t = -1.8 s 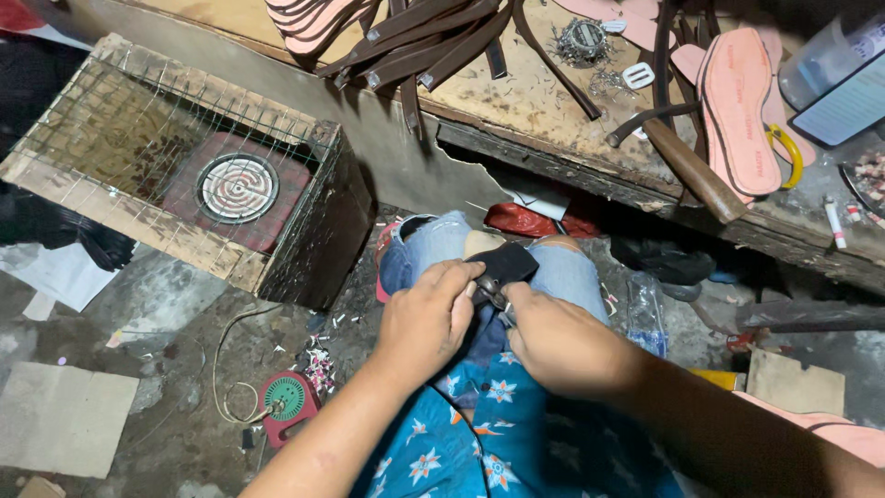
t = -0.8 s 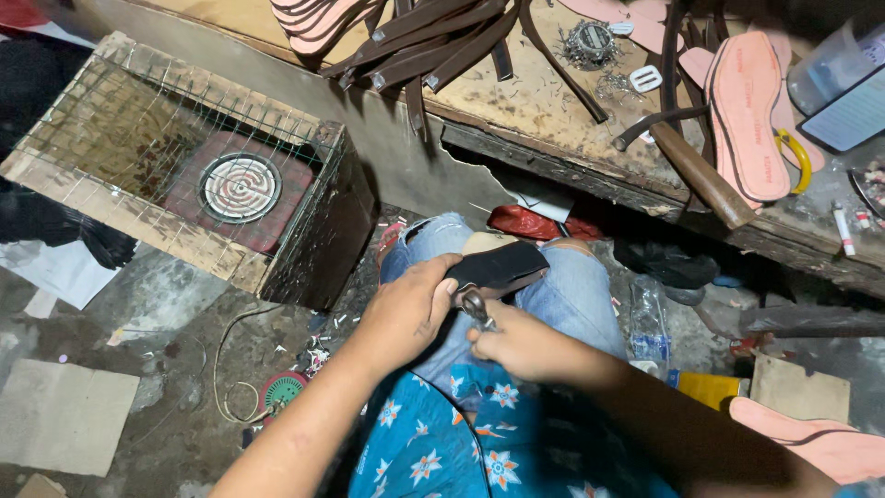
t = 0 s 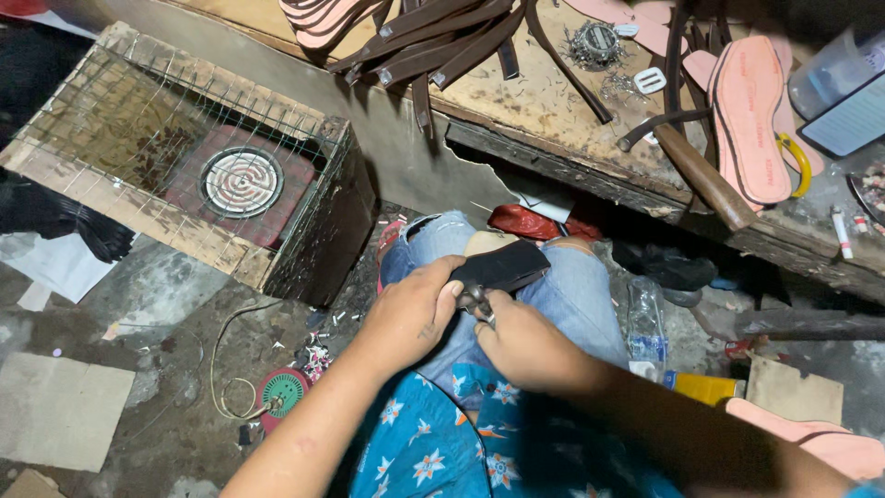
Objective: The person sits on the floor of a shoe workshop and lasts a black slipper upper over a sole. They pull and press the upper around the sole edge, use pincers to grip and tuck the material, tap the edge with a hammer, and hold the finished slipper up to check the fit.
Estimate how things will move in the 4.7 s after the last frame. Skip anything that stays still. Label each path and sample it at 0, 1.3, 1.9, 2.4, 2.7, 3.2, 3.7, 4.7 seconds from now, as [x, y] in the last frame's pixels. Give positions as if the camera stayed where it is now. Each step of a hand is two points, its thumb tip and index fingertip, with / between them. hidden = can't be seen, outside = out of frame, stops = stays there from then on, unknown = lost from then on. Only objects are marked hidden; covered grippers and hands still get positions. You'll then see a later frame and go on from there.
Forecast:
metal pincers: [480, 307] [482, 302] [466, 301] [472, 305] [472, 302] [475, 305] [490, 335] hidden
wooden-handled hammer: [691, 165] [691, 165] [691, 165] [691, 165] [691, 165] [691, 165] [691, 165] [646, 200]
left hand: [457, 287]/[461, 261] [454, 283]/[456, 258] [454, 281]/[449, 257] [456, 289]/[451, 264] [458, 282]/[447, 262] [461, 284]/[443, 277] [465, 292]/[440, 280] [448, 282]/[437, 257]
right hand: [480, 324]/[483, 305] [475, 329]/[462, 317] [477, 339]/[486, 312] [482, 340]/[489, 315] [482, 325]/[479, 306] [476, 327]/[481, 320] [498, 361]/[509, 334] [618, 245]/[646, 226]

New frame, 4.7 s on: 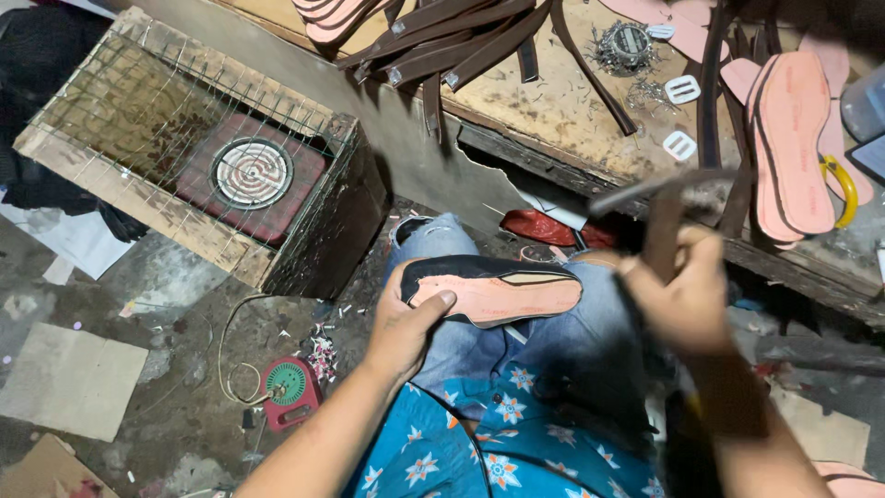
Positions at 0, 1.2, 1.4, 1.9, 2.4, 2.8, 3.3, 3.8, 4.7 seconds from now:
black slipper on a last with pink sole: [489, 290] [465, 290] [460, 284] [456, 281] [422, 279] [428, 294] [408, 287] [401, 250] [456, 271]
wooden-handled hammer: [662, 228] [553, 294] [467, 290] [507, 273] [584, 224] [561, 259] [550, 279] [652, 153] [671, 170]
left hand: [446, 295]/[437, 268] [446, 285]/[443, 258] [443, 283]/[442, 257] [446, 279]/[445, 257] [411, 277]/[406, 242] [435, 289]/[437, 247] [408, 288]/[404, 248] [358, 216]/[344, 194] [405, 235]/[422, 233]
right hand: [630, 269]/[663, 250] [506, 321]/[516, 299] [483, 319]/[502, 296] [476, 304]/[495, 282] [570, 270]/[575, 223] [572, 318]/[582, 256] [527, 306]/[529, 257] [655, 192]/[666, 148] [496, 253]/[484, 199]

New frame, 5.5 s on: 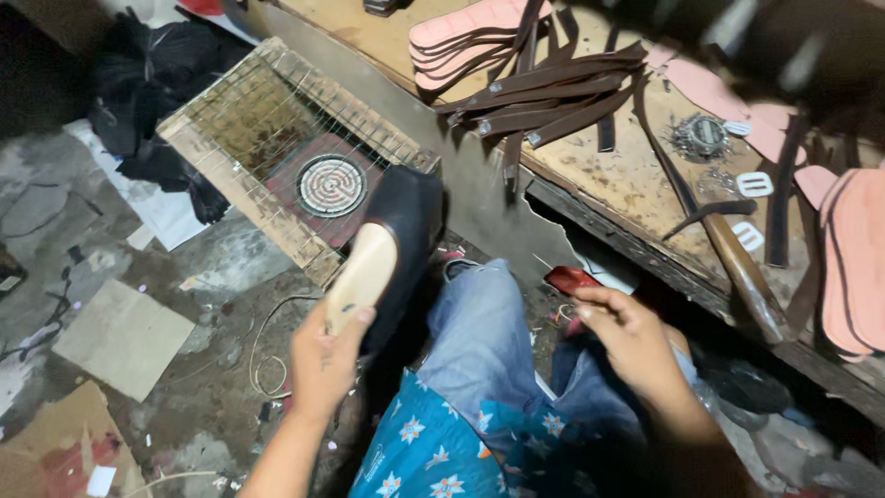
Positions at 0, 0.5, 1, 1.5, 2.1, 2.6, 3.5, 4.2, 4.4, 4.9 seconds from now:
black slipper on a last with pink sole: [384, 256] [248, 265] [303, 202] [304, 202] [284, 220] [308, 329] [600, 362] [539, 374] [620, 351] [606, 340]
metal pincers: [580, 436] [580, 436] [580, 436] [580, 436] [580, 436] [600, 436] [650, 435] [670, 452] [679, 394] [673, 404]
left hand: [364, 312]/[352, 287] [254, 281]/[229, 284] [304, 228]/[286, 230] [303, 228]/[288, 233] [286, 238]/[276, 239] [277, 335]/[301, 319] [602, 393]/[633, 345] [610, 420]/[653, 379] [653, 379]/[653, 330] [638, 360]/[656, 326]
right hand: [584, 310]/[576, 295] [642, 314]/[637, 308] [632, 326]/[632, 319] [631, 325]/[632, 318] [620, 332]/[623, 324] [602, 454]/[611, 435] [666, 459]/[630, 427] [662, 488]/[676, 457] [652, 413]/[676, 390] [659, 396]/[642, 379]

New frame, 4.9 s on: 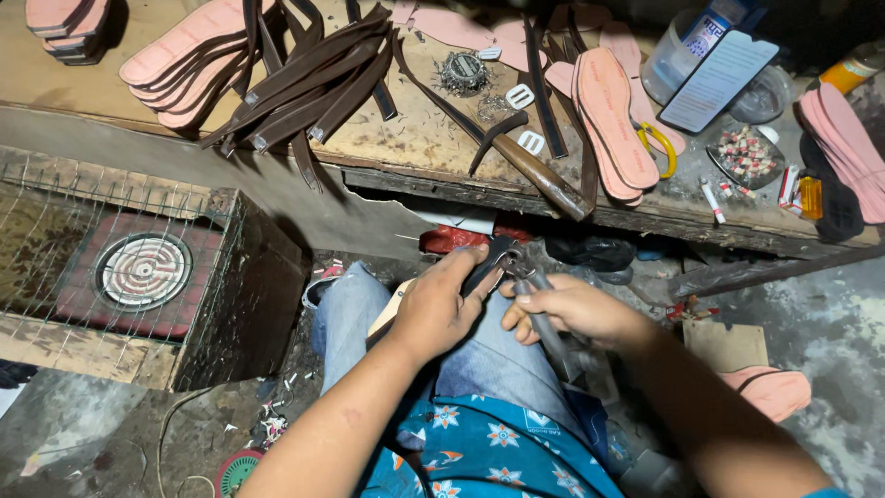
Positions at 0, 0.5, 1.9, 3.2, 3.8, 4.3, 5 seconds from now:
black slipper on a last with pink sole: [449, 284] [414, 317] [476, 280] [477, 278] [423, 298] stops
metal pincers: [535, 304] [538, 294] [519, 295] [511, 290] [512, 308] [519, 303] [526, 304]
left hand: [482, 286]/[481, 250] [492, 305]/[502, 262] [494, 295]/[490, 260] [489, 294]/[489, 258] [489, 288]/[492, 260] [491, 293]/[491, 257] [497, 292]/[495, 264]
right hand: [524, 304]/[511, 297] [544, 321]/[550, 277] [505, 308]/[513, 294] [500, 301]/[508, 288] [508, 330]/[518, 314] [507, 309]/[514, 300] [522, 328]/[527, 302]

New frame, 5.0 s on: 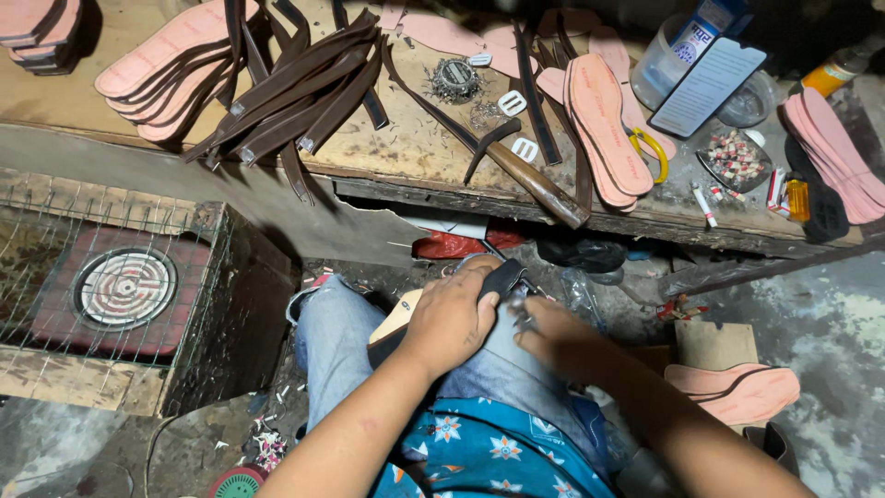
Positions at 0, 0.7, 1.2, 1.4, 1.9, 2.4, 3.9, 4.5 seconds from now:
left hand: [494, 303]/[490, 274] [491, 295]/[482, 276] [501, 295]/[496, 281] [505, 307]/[495, 277] [501, 299]/[493, 277] [508, 298]/[498, 280] [517, 300]/[510, 285] [521, 311]/[519, 283]
right hand: [518, 337]/[522, 310] [506, 309]/[514, 300] [524, 338]/[526, 310] [536, 332]/[533, 298] [512, 312]/[523, 304] [535, 325]/[536, 302] [542, 332]/[548, 325] [544, 342]/[549, 330]

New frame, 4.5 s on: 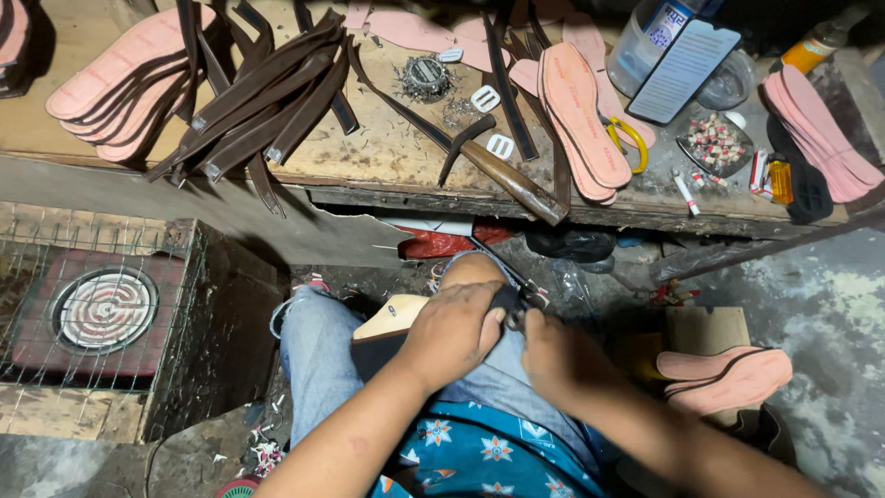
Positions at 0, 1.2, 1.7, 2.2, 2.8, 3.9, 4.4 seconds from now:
black slipper on a last with pink sole: [404, 325] [403, 328] [404, 328] [400, 330] [400, 323] [432, 309] [452, 299]
metal pincers: [516, 320] [512, 328] [518, 328] [517, 323] [499, 317] [492, 415] [521, 412]
left hand: [500, 313]/[498, 284] [504, 316]/[500, 303] [499, 319]/[494, 302] [494, 317]/[491, 300] [479, 306]/[487, 290] [479, 301]/[472, 289] [484, 313]/[492, 289]
right hand: [529, 340]/[534, 328] [526, 347]/[533, 338] [515, 345]/[530, 334] [512, 345]/[520, 333] [497, 338]/[507, 320] [498, 418]/[517, 395] [501, 199]/[516, 170]

